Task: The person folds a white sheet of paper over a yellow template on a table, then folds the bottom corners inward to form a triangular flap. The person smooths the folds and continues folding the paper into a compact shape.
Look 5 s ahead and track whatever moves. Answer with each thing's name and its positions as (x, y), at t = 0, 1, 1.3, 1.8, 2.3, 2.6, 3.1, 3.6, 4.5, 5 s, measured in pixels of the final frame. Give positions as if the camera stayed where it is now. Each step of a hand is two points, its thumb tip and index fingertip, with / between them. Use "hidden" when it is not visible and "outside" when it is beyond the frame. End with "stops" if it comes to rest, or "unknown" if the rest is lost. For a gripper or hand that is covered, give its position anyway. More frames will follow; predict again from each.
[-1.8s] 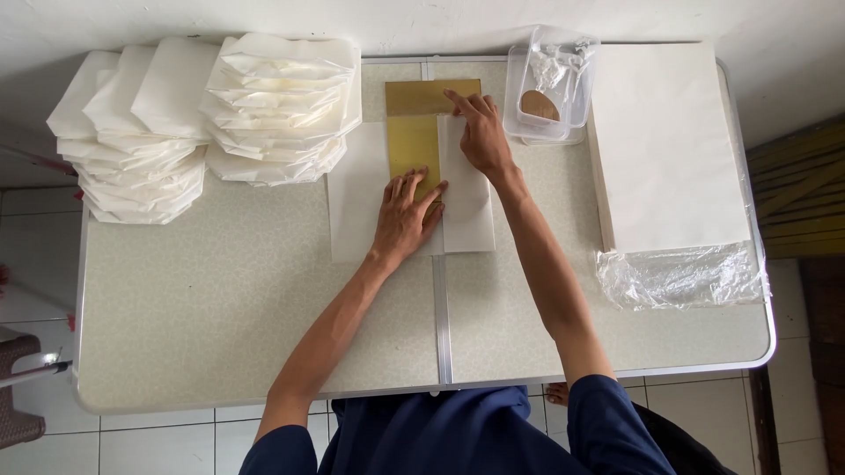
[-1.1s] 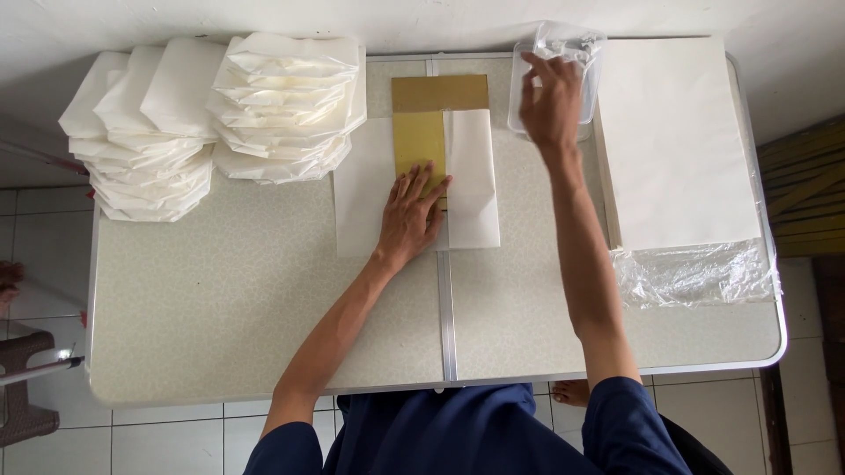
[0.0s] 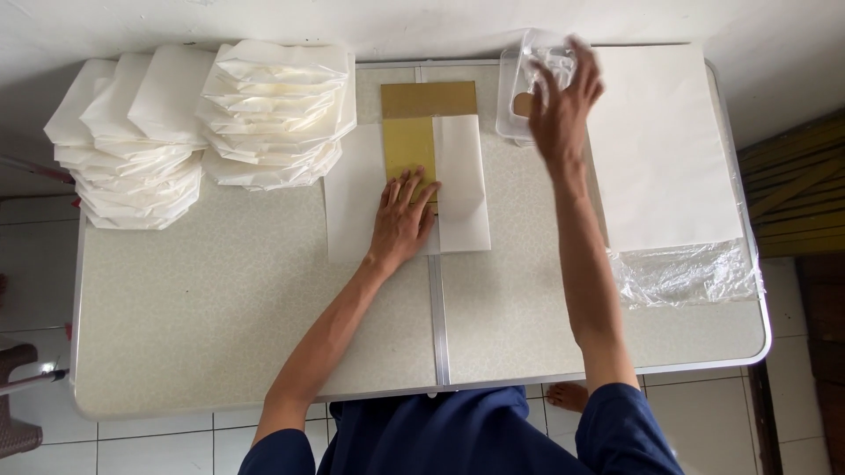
left hand: (431, 208)/(437, 183) (432, 206)/(439, 186) (432, 207)/(439, 185) (432, 208)/(439, 186) (433, 208)/(437, 190) (434, 206)/(439, 193) (434, 206)/(440, 197) stops
right hand: (543, 77)/(533, 63) (461, 163)/(442, 164) (465, 160)/(442, 168) (469, 158)/(440, 173) (475, 160)/(440, 164) (475, 159)/(442, 169) (475, 158)/(440, 159) (475, 166)/(437, 173) (481, 165)/(436, 166) (475, 163)/(451, 135)

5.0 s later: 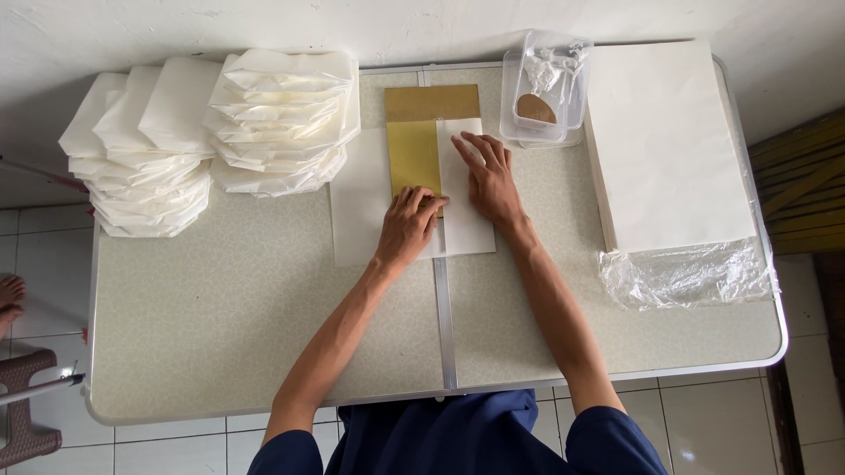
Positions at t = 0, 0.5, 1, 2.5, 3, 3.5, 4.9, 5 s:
clear plastic glue container: (549, 80) (549, 80) (549, 79) (537, 87) (536, 96) stops
right hand: (477, 166)/(452, 139) (472, 168)/(447, 161) (581, 113)/(551, 80) (587, 104)/(569, 67) (546, 124)/(557, 84) (520, 89)/(525, 57) (569, 90)/(595, 33) (580, 94)/(544, 74)

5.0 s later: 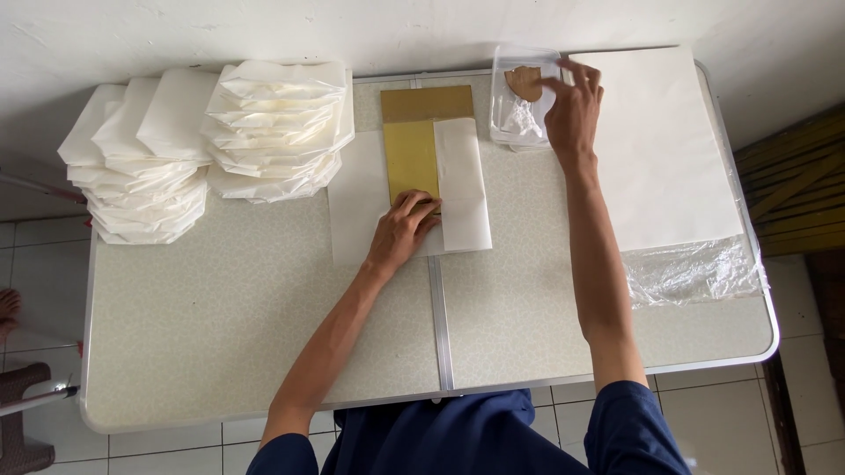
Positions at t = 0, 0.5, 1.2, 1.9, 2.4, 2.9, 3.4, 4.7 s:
right hand: (571, 98)/(536, 79) (557, 114)/(522, 105) (467, 174)/(448, 176) (481, 175)/(443, 180) (483, 182)/(444, 192) (478, 170)/(460, 153) (458, 180)/(461, 141) (476, 177)/(477, 138)

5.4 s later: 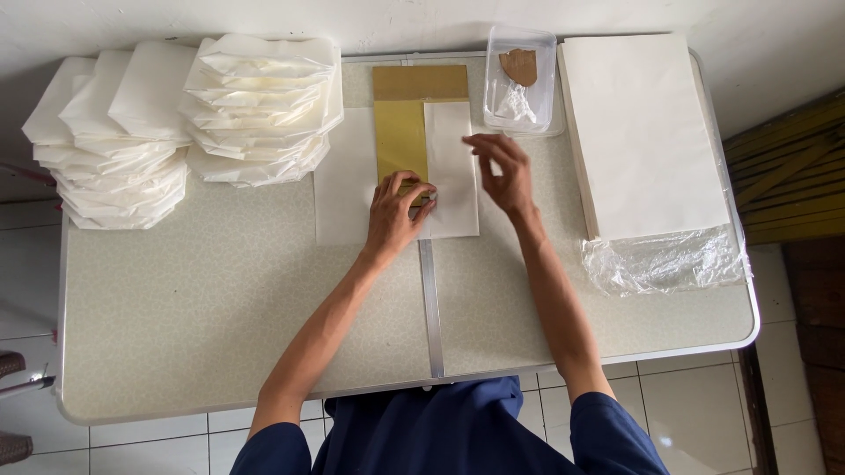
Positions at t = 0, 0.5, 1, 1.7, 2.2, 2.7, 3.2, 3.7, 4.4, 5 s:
left hand: (432, 202)/(430, 191) (433, 202)/(431, 187) (434, 202)/(431, 187) (428, 198)/(426, 178) (418, 194)/(421, 187) (418, 194)/(421, 194) (418, 195)/(422, 195) (419, 195)/(422, 194) (417, 193)/(422, 192) (427, 195)/(422, 186)
right hand: (479, 149)/(460, 143) (559, 110)/(521, 93) (558, 112)/(524, 97) (460, 163)/(436, 165) (461, 168)/(433, 185) (466, 168)/(437, 175) (472, 175)/(434, 182) (463, 184)/(432, 198) (467, 161)/(478, 117) (453, 170)/(474, 113)

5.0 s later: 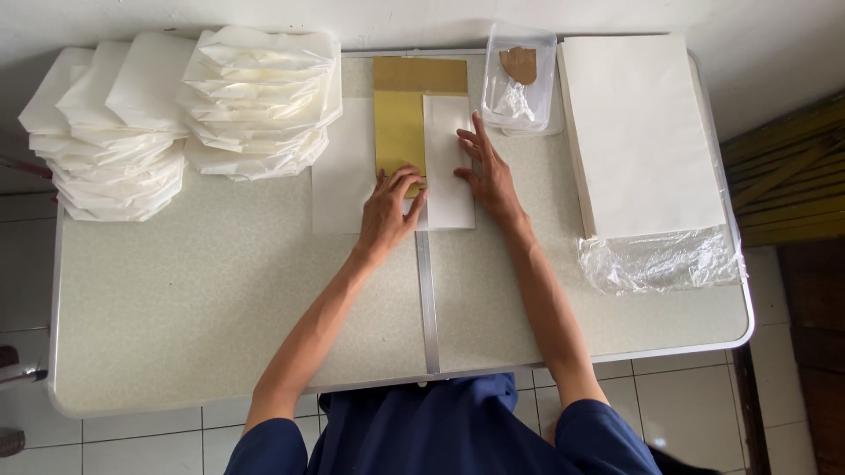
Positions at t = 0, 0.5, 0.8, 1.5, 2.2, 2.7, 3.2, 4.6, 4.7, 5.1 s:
left hand: (427, 193)/(422, 184) (435, 212)/(425, 164) (433, 216)/(423, 158) (433, 218)/(422, 155) (446, 209)/(412, 151) (444, 205)/(402, 151) (438, 211)/(405, 145) (444, 218)/(430, 156) (444, 220)/(432, 156) (443, 217)/(438, 162)
right hand: (454, 169)/(477, 112) (455, 169)/(453, 131) (452, 180)/(431, 180) (463, 175)/(435, 197) (559, 110)/(513, 86) (559, 119)/(514, 86) (463, 176)/(432, 184) (487, 168)/(457, 156) (481, 164)/(460, 148) (486, 142)/(487, 119)

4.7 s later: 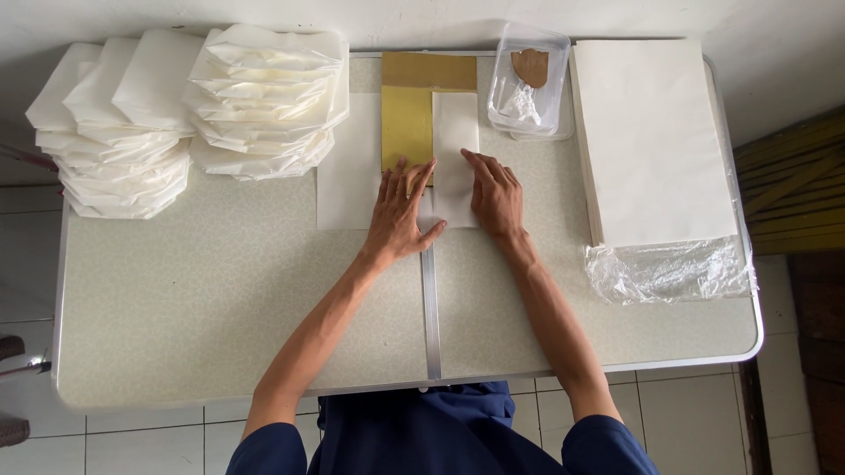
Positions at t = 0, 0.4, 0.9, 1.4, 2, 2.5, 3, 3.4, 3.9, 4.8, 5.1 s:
left hand: (445, 227)/(434, 163) (444, 224)/(440, 169) (446, 225)/(435, 167) (442, 230)/(437, 167) (441, 234)/(431, 165) (414, 220)/(431, 187) (415, 214)/(431, 185) (417, 209)/(433, 184) (418, 212)/(433, 185) (424, 205)/(434, 185) (429, 202)/(434, 173)
right hand: (484, 172)/(463, 155) (489, 150)/(490, 127) (495, 128)/(520, 110) (455, 193)/(449, 188) (472, 195)/(443, 216) (467, 197)/(435, 194) (450, 207)/(434, 226) (465, 198)/(437, 213) (476, 184)/(442, 188) (488, 171)/(484, 145) (482, 179)/(473, 149)

